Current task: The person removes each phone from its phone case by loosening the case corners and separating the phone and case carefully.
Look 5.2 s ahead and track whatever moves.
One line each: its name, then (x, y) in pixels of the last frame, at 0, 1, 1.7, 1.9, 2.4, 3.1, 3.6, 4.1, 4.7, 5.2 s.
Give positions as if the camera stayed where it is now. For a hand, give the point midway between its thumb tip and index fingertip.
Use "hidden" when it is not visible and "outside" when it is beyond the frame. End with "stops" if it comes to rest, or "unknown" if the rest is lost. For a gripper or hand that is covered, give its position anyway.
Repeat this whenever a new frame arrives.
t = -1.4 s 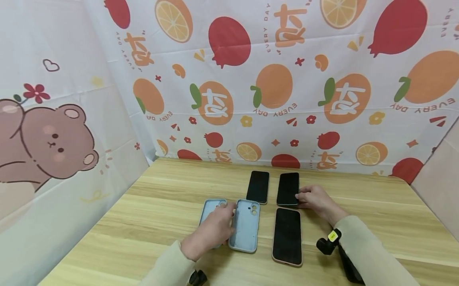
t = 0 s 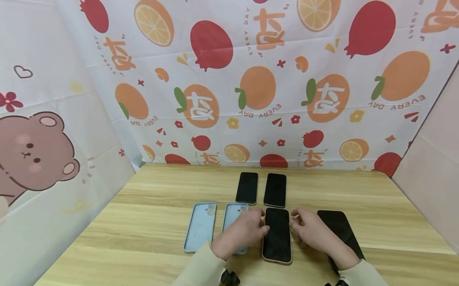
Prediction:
black smartphone: (277, 234) (280, 232) (282, 233) (282, 232) (283, 232) (283, 230) (281, 230) (281, 230) (281, 230) (275, 221)
pink phone case: (277, 236) (280, 234) (282, 235) (282, 234) (283, 234) (283, 232) (281, 231) (281, 231) (281, 232) (275, 224)
left hand: (256, 224) (266, 225) (266, 220) (266, 220) (265, 219) (265, 217) (266, 217) (266, 218) (264, 217) (257, 211)
right hand: (278, 222) (273, 221) (282, 206) (282, 206) (285, 205) (282, 201) (284, 199) (283, 202) (284, 201) (274, 223)

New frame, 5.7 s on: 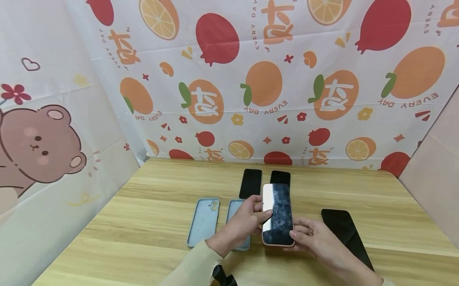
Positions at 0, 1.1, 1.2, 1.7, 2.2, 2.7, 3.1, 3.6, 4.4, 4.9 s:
black smartphone: (277, 214) (279, 215) (279, 215) (280, 216) (279, 214) (281, 216) (281, 218) (282, 220) stops
pink phone case: (277, 216) (279, 216) (279, 216) (280, 217) (279, 216) (280, 218) (280, 220) stops
left hand: (258, 204) (258, 204) (258, 204) (260, 205) (259, 207) (260, 209) (260, 212) (260, 216) (263, 216) (260, 213)
right hand: (275, 227) (278, 230) (279, 230) (278, 232) (281, 224) (280, 230) (282, 229) stops

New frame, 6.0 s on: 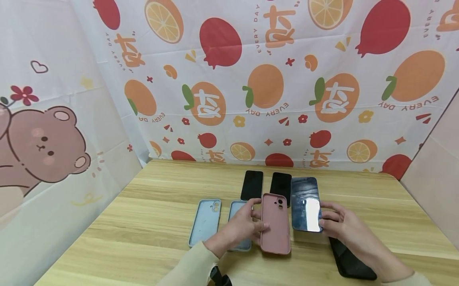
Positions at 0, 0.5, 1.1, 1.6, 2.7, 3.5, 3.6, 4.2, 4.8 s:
black smartphone: (306, 205) (311, 195) (309, 190) stops
pink phone case: (275, 224) (277, 231) (276, 235) (276, 235) (279, 240) stops
left hand: (255, 212) (259, 216) (262, 228) (260, 230) (268, 227) (305, 229) (309, 231) (320, 236) (322, 235)
right hand: (306, 212) (311, 201) (307, 196) (310, 195) (329, 196) (339, 218) stops

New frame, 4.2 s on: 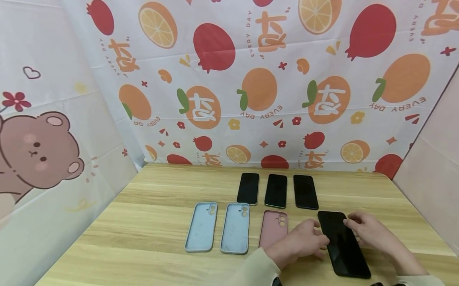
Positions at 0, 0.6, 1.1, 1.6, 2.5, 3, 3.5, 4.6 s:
large black smartphone: (344, 244) (344, 244) (335, 243) (325, 243) (312, 241) (310, 240) (312, 238) (296, 211)
black phone case: (344, 245) (344, 246) (334, 245) (325, 245) (312, 242) (310, 242) (312, 239) (296, 213)
left hand: (316, 236) (317, 235) (319, 234) (309, 228) (295, 225) (295, 224) (296, 223) (276, 200)
right hand: (334, 218) (334, 218) (326, 220) (322, 212) (319, 210) unknown

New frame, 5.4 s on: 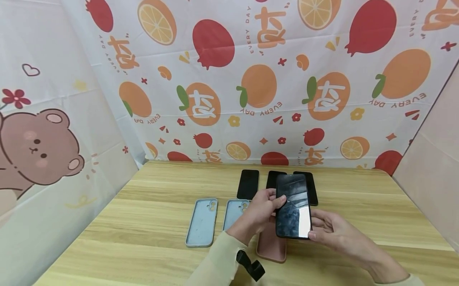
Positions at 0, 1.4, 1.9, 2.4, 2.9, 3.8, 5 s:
large black smartphone: (293, 206) (295, 204) (295, 205) (293, 205) (295, 205) (297, 206) (307, 208)
black phone case: (293, 207) (295, 206) (295, 206) (293, 206) (295, 207) (295, 208) (301, 213)
left hand: (274, 194) (276, 196) (276, 196) (274, 196) (275, 196) (277, 200) (282, 204)
right hand: (294, 221) (296, 220) (292, 219) (298, 216) (298, 214) (299, 216) (308, 216)

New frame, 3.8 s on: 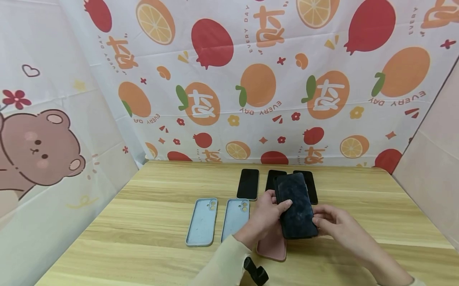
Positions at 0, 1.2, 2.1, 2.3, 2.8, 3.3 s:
large black smartphone: (296, 205) (307, 207) (328, 203) (333, 201) (338, 198) hidden
black phone case: (295, 207) (301, 212) (305, 217) (308, 221) (311, 233) hidden
left hand: (276, 199) (281, 203) (283, 205) (285, 207) (290, 215) unknown
right hand: (298, 214) (308, 214) (331, 212) (337, 211) (340, 206) unknown

